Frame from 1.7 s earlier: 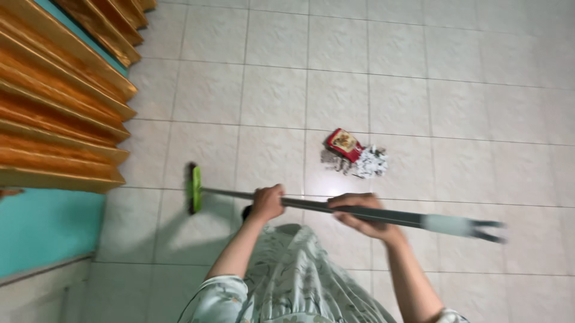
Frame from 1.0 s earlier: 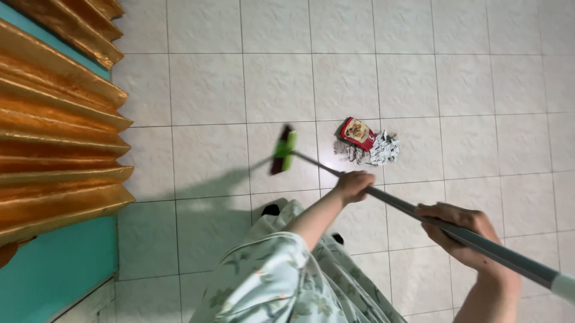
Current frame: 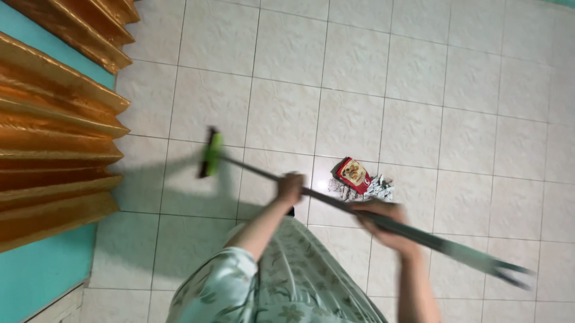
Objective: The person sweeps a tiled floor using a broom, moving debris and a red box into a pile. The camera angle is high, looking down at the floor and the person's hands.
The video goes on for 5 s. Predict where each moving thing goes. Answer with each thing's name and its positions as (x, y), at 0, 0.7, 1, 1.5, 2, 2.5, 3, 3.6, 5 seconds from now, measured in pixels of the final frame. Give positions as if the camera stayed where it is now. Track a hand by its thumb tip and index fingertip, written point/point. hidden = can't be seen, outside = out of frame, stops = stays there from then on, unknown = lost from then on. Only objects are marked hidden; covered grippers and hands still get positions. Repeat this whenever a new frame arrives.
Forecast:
green broom with gray handle: (316, 196) (273, 152) (192, 133) (347, 123) (322, 63) (230, 36) (323, 9) outside outside
left hand: (301, 190)/(301, 184) (265, 154)/(265, 148) (192, 140)/(192, 131) (340, 130)/(338, 130) (310, 82)/(306, 75) (227, 63)/(226, 52) (324, 41)/(327, 38) (206, 26)/(201, 15) outside
right hand: (357, 216)/(353, 208) (309, 168)/(310, 159) (212, 138)/(210, 131) (367, 122)/(367, 112) (366, 46)/(367, 39) (249, 7)/(245, 2) outside outside outside

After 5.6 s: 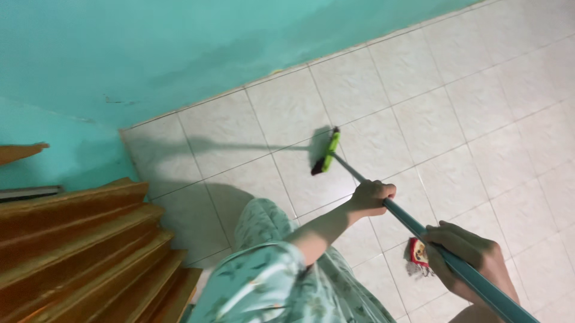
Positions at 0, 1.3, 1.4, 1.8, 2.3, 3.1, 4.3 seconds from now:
green broom with gray handle: (397, 212) (483, 303) (461, 313) (350, 320) outside outside outside
left hand: (386, 201)/(389, 199) (444, 267)/(444, 268) (424, 281)/(424, 282) (339, 303)/(326, 299) (458, 307)/(457, 303) outside outside
right hand: (431, 251)/(431, 243) outside outside outside outside outside outside

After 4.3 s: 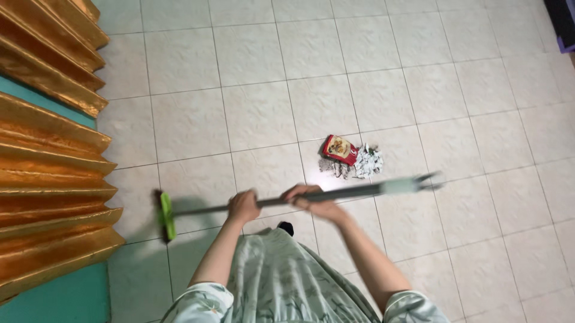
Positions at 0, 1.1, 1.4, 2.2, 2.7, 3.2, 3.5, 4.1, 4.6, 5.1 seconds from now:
green broom with gray handle: (269, 203) (334, 260) (273, 279) (425, 304) outside outside outside outside (488, 318) outside
left hand: (258, 205)/(256, 200) (318, 249)/(318, 247) (262, 276)/(258, 269) (395, 274)/(395, 272) outside (392, 311)/(396, 308) (434, 316)/(436, 315) outside (447, 289)/(446, 288) (464, 322)/(457, 321)
right hand: (294, 202)/(288, 199) (362, 290)/(359, 282) (301, 294)/(295, 287) outside outside outside outside outside outside outside

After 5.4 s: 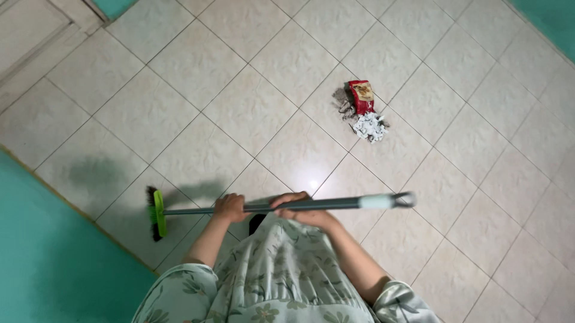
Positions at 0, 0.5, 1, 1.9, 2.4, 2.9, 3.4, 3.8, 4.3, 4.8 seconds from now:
green broom with gray handle: (257, 208) (403, 184) (403, 192) (465, 166) (431, 195) (425, 202) (501, 198) (432, 251) (525, 177) (514, 261)
left hand: (251, 212)/(244, 205) (377, 181)/(380, 177) (371, 195)/(371, 191) (433, 163)/(435, 159) (400, 201)/(396, 195) (401, 202)/(401, 198) (454, 186)/(455, 184) (407, 254)/(395, 249) (478, 177)/(480, 170) (473, 258)/(469, 251)
right hand: (280, 214)/(274, 207) (434, 197)/(429, 190) (448, 202)/(443, 198) (513, 181)/(504, 175) (481, 196)/(475, 192) (466, 200)/(455, 198) (571, 226)/(565, 221) (479, 251)/(469, 248) outside outside

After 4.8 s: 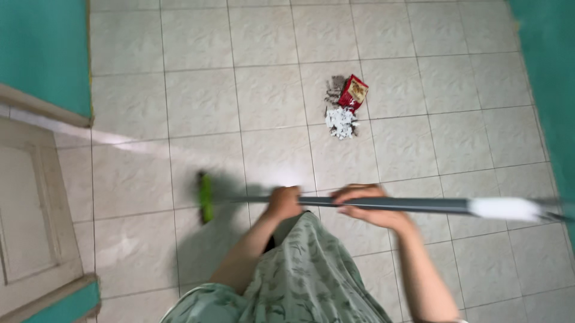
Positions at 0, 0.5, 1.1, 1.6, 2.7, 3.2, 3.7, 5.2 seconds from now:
green broom with gray handle: (314, 201) (285, 244) (428, 225) (299, 296) (384, 244) (293, 303) outside outside
left hand: (298, 204)/(300, 197) (274, 241)/(272, 233) (402, 207)/(404, 205) (285, 292)/(280, 289) (365, 252)/(369, 248) (276, 315)/(281, 306) (332, 314)/(329, 307) outside
right hand: (341, 213)/(337, 206) (310, 255)/(303, 247) (466, 263)/(465, 257) (326, 312)/(320, 304) outside outside outside outside

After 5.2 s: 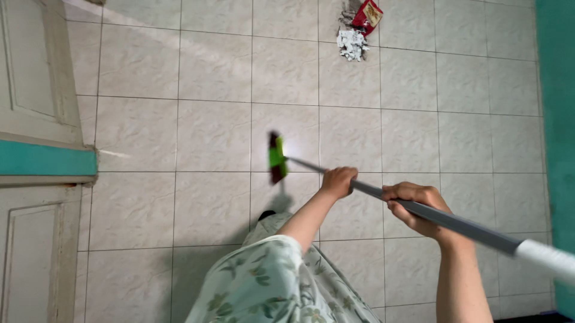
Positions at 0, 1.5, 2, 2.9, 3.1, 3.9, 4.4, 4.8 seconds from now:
green broom with gray handle: (367, 189) (304, 96) (235, 89) outside outside outside outside outside
left hand: (346, 182)/(351, 179) (308, 105)/(310, 100) (225, 102)/(224, 94) (298, 12)/(300, 7) (236, 17)/(236, 12) outside outside outside
right hand: (387, 205)/(383, 200) (297, 94)/(296, 89) (257, 79)/(253, 77) outside outside outside outside outside

